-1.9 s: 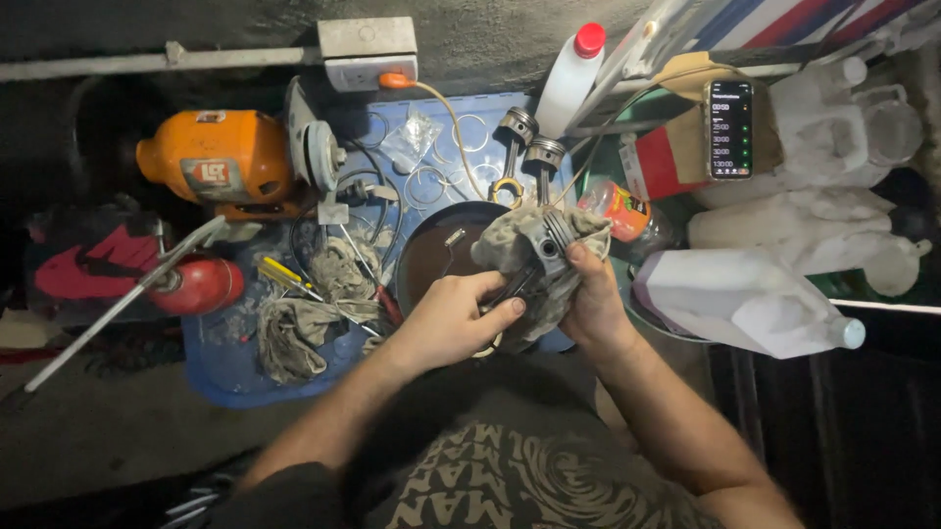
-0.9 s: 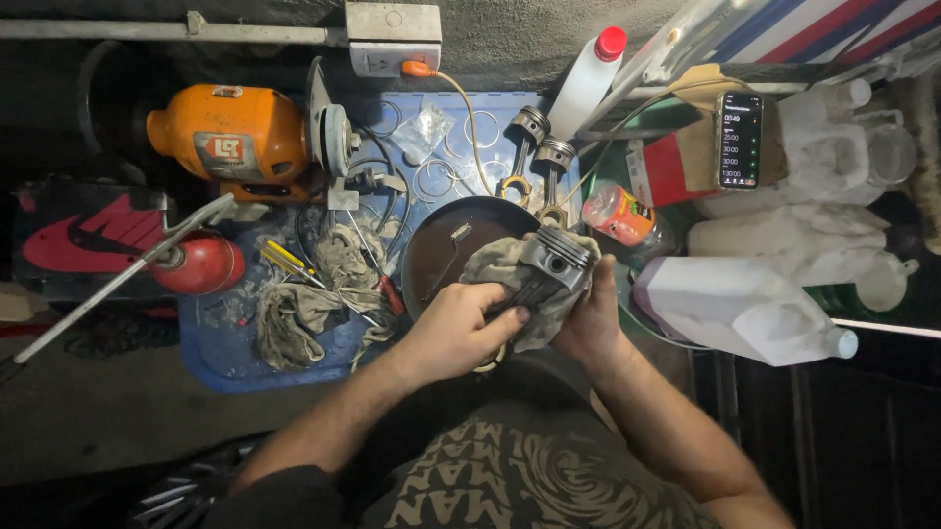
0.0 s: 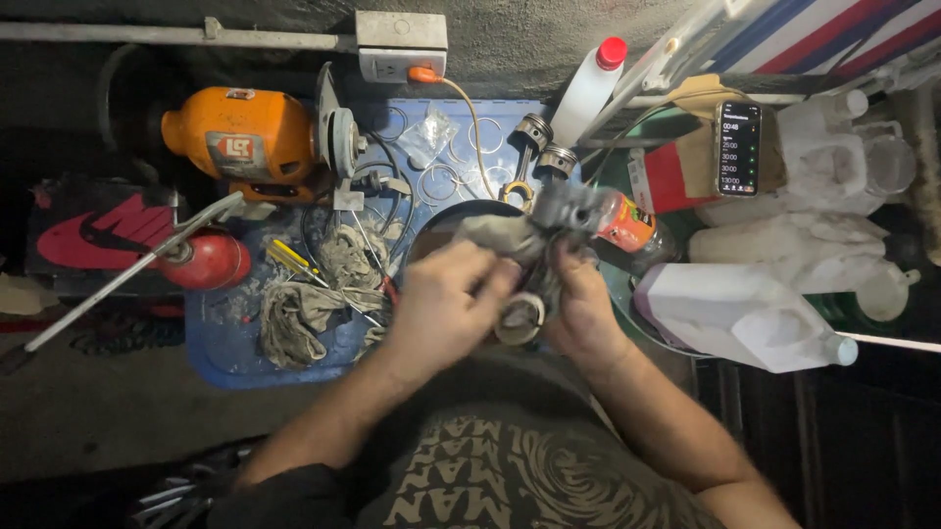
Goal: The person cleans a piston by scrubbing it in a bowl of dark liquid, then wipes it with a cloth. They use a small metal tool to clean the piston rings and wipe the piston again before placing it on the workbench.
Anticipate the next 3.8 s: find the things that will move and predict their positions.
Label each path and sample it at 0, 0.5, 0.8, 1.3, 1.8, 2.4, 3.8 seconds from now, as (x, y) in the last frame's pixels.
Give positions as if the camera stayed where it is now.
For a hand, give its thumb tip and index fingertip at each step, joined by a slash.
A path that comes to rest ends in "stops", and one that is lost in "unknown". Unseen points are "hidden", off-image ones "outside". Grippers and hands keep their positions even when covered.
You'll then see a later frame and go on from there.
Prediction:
piston with connecting rod: (553, 247) (602, 224) (620, 223) (606, 231) (618, 231) (543, 306) (475, 270)
dirty grey cloth rag: (507, 242) (547, 249) (564, 247) (558, 248) (546, 272) (590, 311) (528, 304)
left hand: (514, 269)/(502, 283) (480, 265)/(513, 274) (479, 309)/(493, 307) (549, 325)/(532, 254) (481, 292)/(467, 295) (585, 371)/(557, 263) (502, 313)/(480, 230)
right hand: (553, 236)/(524, 229) (613, 226)/(593, 202) (635, 217)/(591, 196) (608, 227)/(554, 212) (605, 224)/(610, 225) (542, 295)/(550, 260) (518, 278)/(498, 293)

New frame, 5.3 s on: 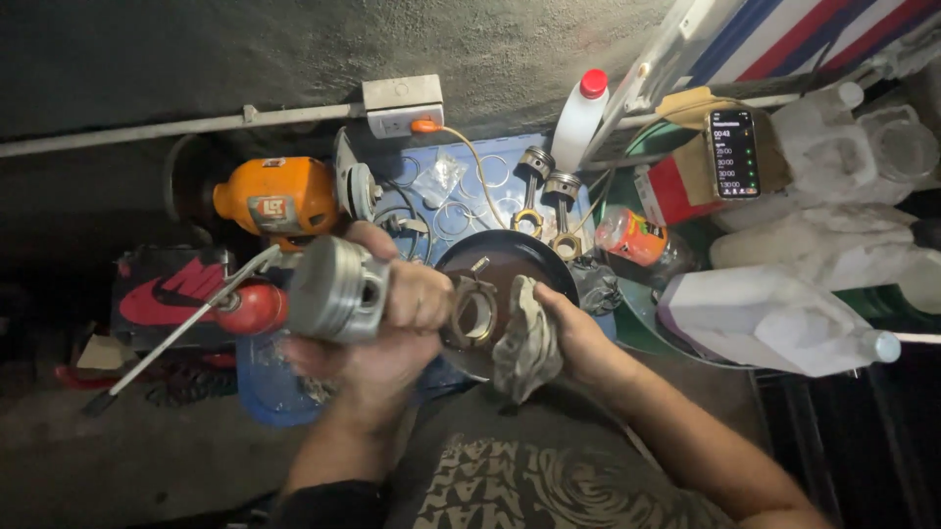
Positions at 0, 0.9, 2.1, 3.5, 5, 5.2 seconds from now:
piston with connecting rod: (375, 297) (437, 337) (412, 285) (504, 286) stops
dirty grey cloth rag: (526, 341) (530, 270) (616, 287) stops
left hand: (290, 363)/(383, 253) (414, 415)/(472, 311) (349, 323)/(421, 245) (524, 306)/(485, 297) (520, 299)/(502, 319) (517, 292)/(502, 318)
right hand: (533, 281)/(498, 307) (560, 245)/(487, 257) (624, 233)/(552, 233) (570, 255)/(541, 258) (505, 254)/(491, 267) (546, 250)/(526, 273)

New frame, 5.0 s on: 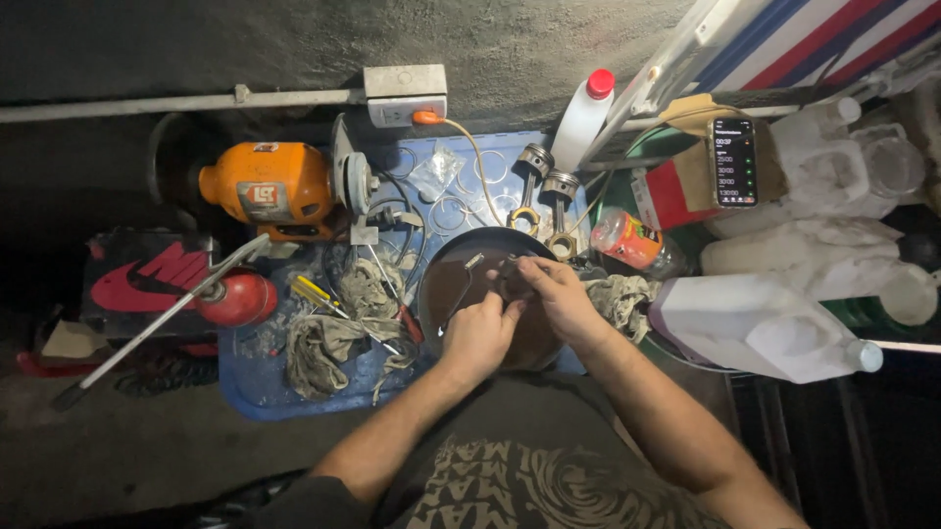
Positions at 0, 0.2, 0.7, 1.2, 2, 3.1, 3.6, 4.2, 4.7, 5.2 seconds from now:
piston with connecting rod: (507, 287) (509, 285) (507, 301) (503, 303) (491, 305) (509, 298) (517, 305) (518, 315) (514, 301) (518, 304)
left hand: (518, 300)/(498, 319) (516, 293)/(498, 318) (509, 309)/(484, 327) (517, 323)/(488, 324) (474, 320)/(471, 312) (500, 322)/(488, 302) (533, 332)/(500, 315) (529, 337)/(494, 308) (534, 320)/(494, 308) (532, 304)/(521, 304)
right hand: (507, 255)/(491, 267) (547, 252)/(526, 274) (546, 295)/(529, 280) (539, 280)/(530, 267) (571, 257)/(550, 242) (529, 280)/(521, 292) (537, 260)/(520, 297) (527, 273)/(519, 299) (561, 248)/(527, 278) (549, 274)/(530, 283)

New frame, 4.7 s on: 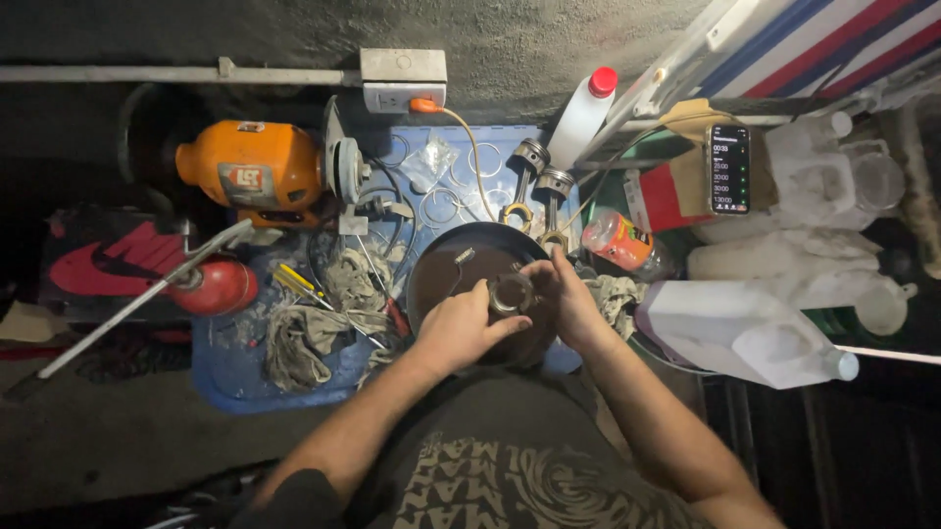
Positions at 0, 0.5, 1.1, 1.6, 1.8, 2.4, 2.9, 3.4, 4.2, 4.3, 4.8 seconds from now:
piston with connecting rod: (507, 298) (511, 302) (511, 307) (517, 308) (513, 312) (528, 308) (533, 303) stops
red-handled screwdriver: (382, 285) (382, 285) (382, 285) (382, 285) (382, 285) (380, 294) (462, 295) (453, 288) (467, 293) stops
left hand: (528, 319)/(486, 305) (525, 303)/(513, 301) (515, 300)/(516, 304) (520, 301)/(510, 315) (448, 291)/(442, 308) (386, 322)/(371, 327) (424, 310)/(415, 315) (417, 307)/(407, 308) (435, 314)/(429, 308) stops
right hand: (557, 246)/(520, 275) (545, 272)/(525, 282) (544, 274)/(527, 283) (513, 274)/(501, 302) (515, 281)/(499, 295) (559, 248)/(518, 288) (558, 240)/(527, 288) (553, 241)/(527, 291) (556, 239)/(529, 288) (554, 239)/(529, 289) (553, 240)/(541, 287)

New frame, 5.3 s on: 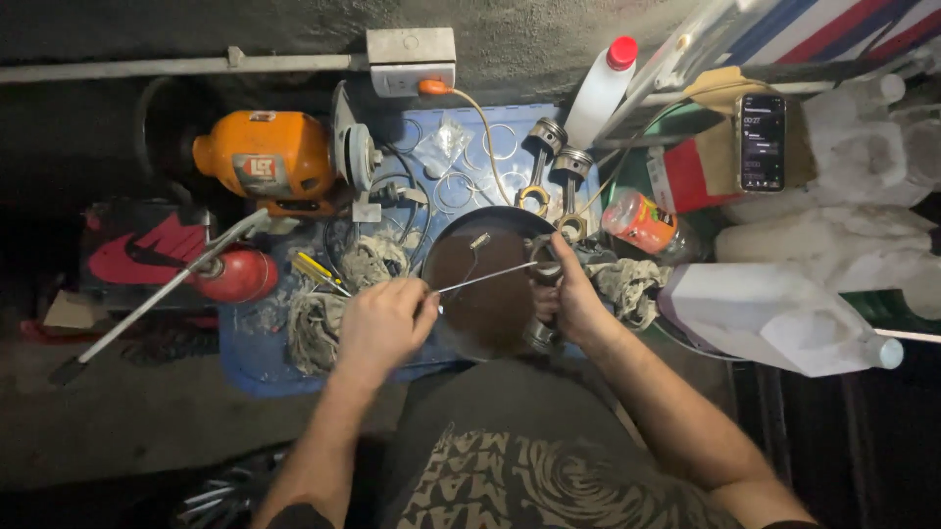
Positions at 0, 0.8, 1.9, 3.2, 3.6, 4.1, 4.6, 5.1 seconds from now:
piston with connecting rod: (544, 291) (528, 310) (530, 306) (524, 302) (523, 304) (517, 307) stops
left hand: (440, 298)/(421, 299) (457, 267)/(448, 269) (519, 281)/(515, 271) (511, 260)/(508, 255) (511, 265)/(506, 257) (508, 266)/(506, 268) (503, 277)/(503, 276) (502, 282)/(502, 278)
right hand: (559, 230)/(540, 280) (519, 253)/(523, 294) (523, 250)/(514, 294) (539, 237)/(504, 284) (538, 237)/(506, 292) (522, 250)/(501, 302) (521, 259)/(507, 292) (492, 319)/(511, 328)

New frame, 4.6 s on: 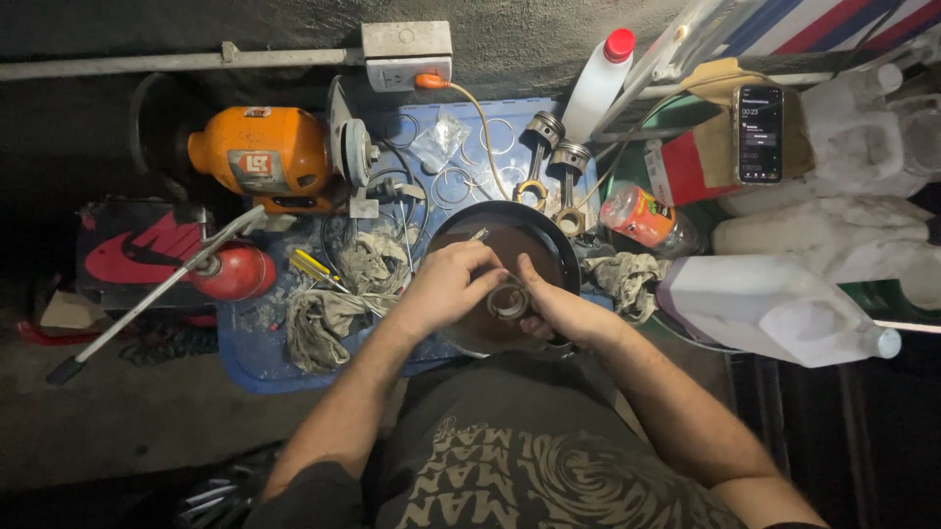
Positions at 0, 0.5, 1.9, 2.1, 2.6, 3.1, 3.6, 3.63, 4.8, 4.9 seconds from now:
left hand: (502, 271)/(502, 270) (501, 276)/(501, 272) (511, 286)/(495, 288) (499, 278)/(481, 297) (490, 316)/(481, 307) (496, 311)/(485, 317) stops
right hand: (520, 253)/(507, 287) (491, 313)/(511, 322) (492, 317)/(526, 330) (487, 309)/(519, 327) (493, 290)/(520, 327) stops

